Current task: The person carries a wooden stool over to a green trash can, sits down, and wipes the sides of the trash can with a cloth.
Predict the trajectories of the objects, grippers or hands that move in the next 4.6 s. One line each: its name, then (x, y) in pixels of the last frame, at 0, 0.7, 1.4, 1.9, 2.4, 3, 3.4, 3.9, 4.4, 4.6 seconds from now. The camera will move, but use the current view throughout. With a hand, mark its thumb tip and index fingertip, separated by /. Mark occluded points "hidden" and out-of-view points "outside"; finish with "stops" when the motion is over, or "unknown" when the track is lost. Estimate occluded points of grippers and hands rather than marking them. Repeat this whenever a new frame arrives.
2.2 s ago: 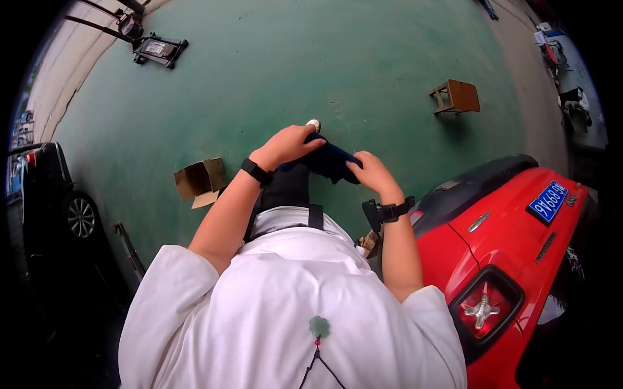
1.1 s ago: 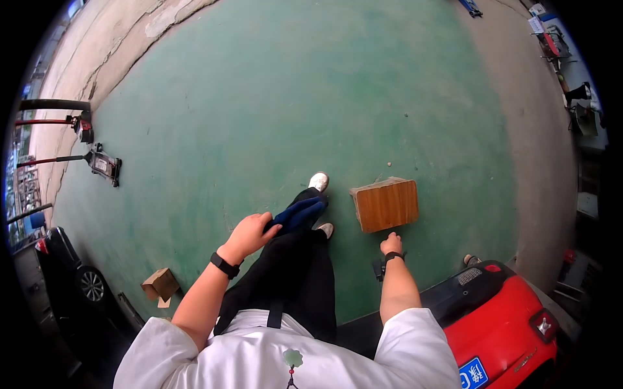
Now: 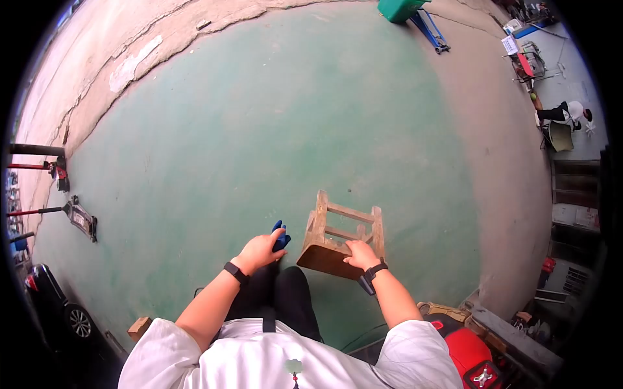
blue cloth: (281, 237) (400, 65) hidden hidden (410, 13) (396, 40) (390, 41) (389, 43) (396, 33) (398, 28)
wooden stool: (339, 240) (404, 86) (441, 54) (444, 42) (429, 33) (415, 56) (410, 56) (410, 59) (415, 59) (418, 46)
left hand: (285, 252)/(281, 229) (421, 74)/(403, 74) (439, 26)/(425, 31) (436, 18)/(428, 27) (418, 11)/(411, 19) (402, 38)/(399, 46) (398, 42)/(393, 46) (396, 44)/(395, 49) (403, 45)/(400, 46) (404, 30)/(403, 32)
right hand: (346, 261)/(348, 244) (442, 90)/(442, 97) (459, 52)/(463, 55) (457, 35)/(460, 37) (442, 25)/(447, 28) (425, 45)/(429, 47) (421, 45)/(426, 48) (423, 46)/(427, 51) (437, 52)/(438, 54) (450, 51)/(452, 53)

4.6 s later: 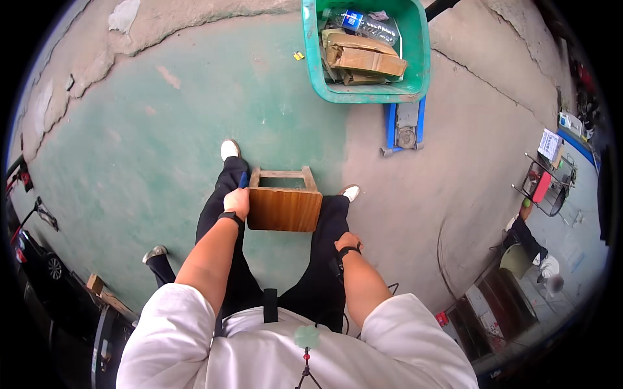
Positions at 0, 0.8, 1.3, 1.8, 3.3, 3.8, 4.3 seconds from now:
blue cloth: (243, 180) (221, 162) (284, 97) (304, 138) (337, 99) (334, 92) (331, 75)
wooden stool: (284, 202) (295, 178) stops
green trash can: (364, 49) (364, 49) (364, 49) (364, 49) (331, 61) (316, 86) (315, 77)
left hand: (244, 197)/(246, 196) (241, 222)/(235, 218) (298, 140)/(305, 135) (309, 129)/(319, 119) (278, 59)/(279, 59) (270, 38)/(272, 38) (276, 20)/(277, 21)
right hand: (339, 241)/(345, 238) (394, 234)/(391, 231) (301, 137)/(302, 124) (309, 129)/(309, 123) (354, 90)/(356, 76) (352, 74)/(352, 66) (351, 53)/(351, 47)

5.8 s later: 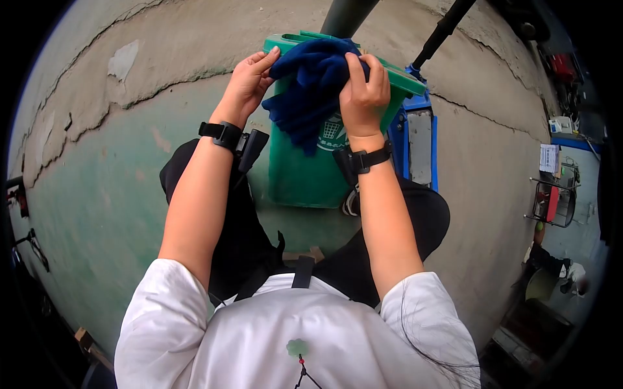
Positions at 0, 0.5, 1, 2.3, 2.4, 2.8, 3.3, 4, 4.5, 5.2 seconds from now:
blue cloth: (310, 86) (332, 97) (330, 61) (322, 110) (329, 124) (324, 132) (316, 137) (330, 118) (329, 126) (343, 120)
green trash can: (317, 126) (321, 122) (325, 121) (325, 127) (324, 126) (324, 121) (324, 121) (324, 121) (324, 121) (330, 123)
left hand: (276, 49)/(277, 54) (270, 47)/(273, 52) (266, 47)/(267, 50) (268, 45)/(275, 49) (263, 46)/(269, 51) (322, 101)/(315, 99) (298, 87)/(289, 90) (312, 120)/(328, 102) (304, 122)/(333, 109) (306, 127)/(339, 107)
right hand: (358, 74)/(350, 54) (343, 74)/(344, 59) (300, 75)/(295, 52) (326, 104)/(319, 88) (335, 108)/(331, 88) (329, 134)/(325, 115) (350, 157)/(353, 157) (339, 132)/(340, 113) (339, 141)/(335, 122) (364, 118)/(374, 102)

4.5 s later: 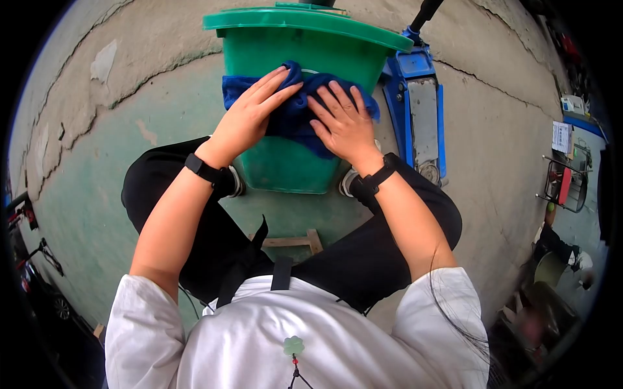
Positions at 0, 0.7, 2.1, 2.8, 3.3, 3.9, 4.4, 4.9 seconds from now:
blue cloth: (299, 105) (317, 96) (283, 121) (272, 96) (268, 76) (256, 70) (251, 70) (268, 116)
green trash can: (298, 99) (304, 100) (301, 87) (303, 89) (307, 87) (301, 80) (298, 81) (305, 80)
left hand: (267, 104)/(299, 84) (271, 109)/(307, 82) (255, 152)/(253, 117) (255, 93)/(249, 61) (261, 95)/(251, 76) (268, 98)/(246, 82) (267, 99)/(249, 88) (256, 141)/(250, 108)
right hand: (316, 120)/(308, 99) (346, 91)/(356, 70) (311, 115)/(304, 85) (292, 100)/(286, 73) (277, 77)/(286, 52) (259, 48)/(251, 25) (259, 63)/(246, 40) (281, 139)/(276, 111)

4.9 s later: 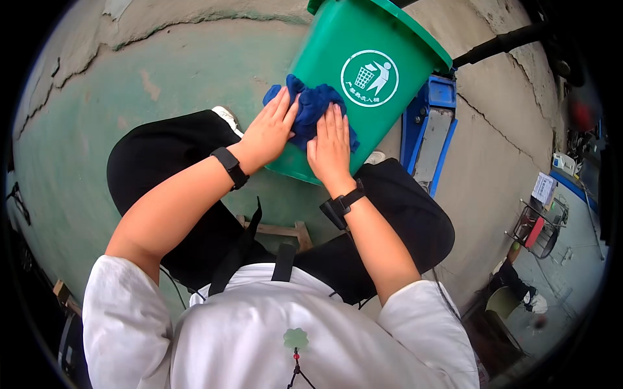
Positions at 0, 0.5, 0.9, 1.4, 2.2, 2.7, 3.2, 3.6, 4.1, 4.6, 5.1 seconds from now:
blue cloth: (311, 110) (311, 110) (309, 149) (356, 123) (353, 132) (361, 103) (301, 152) (323, 94) (288, 142) (283, 152) (342, 100)
green trash can: (356, 86) (353, 97) (350, 97) (358, 99) (353, 104) (347, 118) (344, 104) (342, 121) (342, 114) (340, 112) (339, 124)
left hand: (289, 132)/(295, 96) (294, 130)/(295, 100) (290, 166)/(298, 139) (342, 132)/(352, 107) (338, 142)/(349, 118) (352, 98)/(354, 68) (289, 169)/(287, 146) (312, 104)/(308, 85) (273, 157)/(277, 125) (268, 171)/(271, 144) (329, 104)/(326, 68)
right hand: (316, 137)/(321, 108) (314, 137)/(322, 110) (317, 169)/(332, 149) (363, 140)/(380, 127) (360, 148)/(380, 135) (380, 104)/(398, 81) (306, 177)/(309, 154) (332, 107)/(341, 83) (295, 155)/(292, 133) (292, 174)/(293, 155) (356, 103)/(370, 80)

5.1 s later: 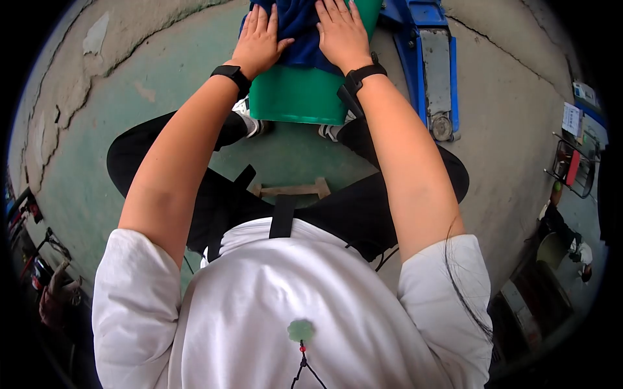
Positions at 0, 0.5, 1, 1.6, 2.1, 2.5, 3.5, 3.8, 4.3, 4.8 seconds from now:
blue cloth: (300, 31) (295, 101) (326, 60) (320, 30) (282, 82) outside outside (322, 44) outside (302, 74)
green trash can: (306, 54) (311, 41) (316, 31) (314, 33) (314, 22) (309, 20) (318, 19) (317, 15) (319, 27) (314, 20)
left hand: (289, 39)/(271, 9) (286, 130)/(283, 107) (319, 82)/(322, 54) (316, 40)/(304, 9) (279, 107)/(267, 84) outside outside (313, 68)/(310, 37) (347, 8)/outside (283, 107)/(286, 74)
right hand: (314, 29)/(320, 4) (312, 118)/(306, 97) (341, 71)/(359, 54) (328, 38)/(345, 12) (289, 108)/(286, 82) outside outside (337, 62)/(352, 40) outside (297, 102)/(309, 78)

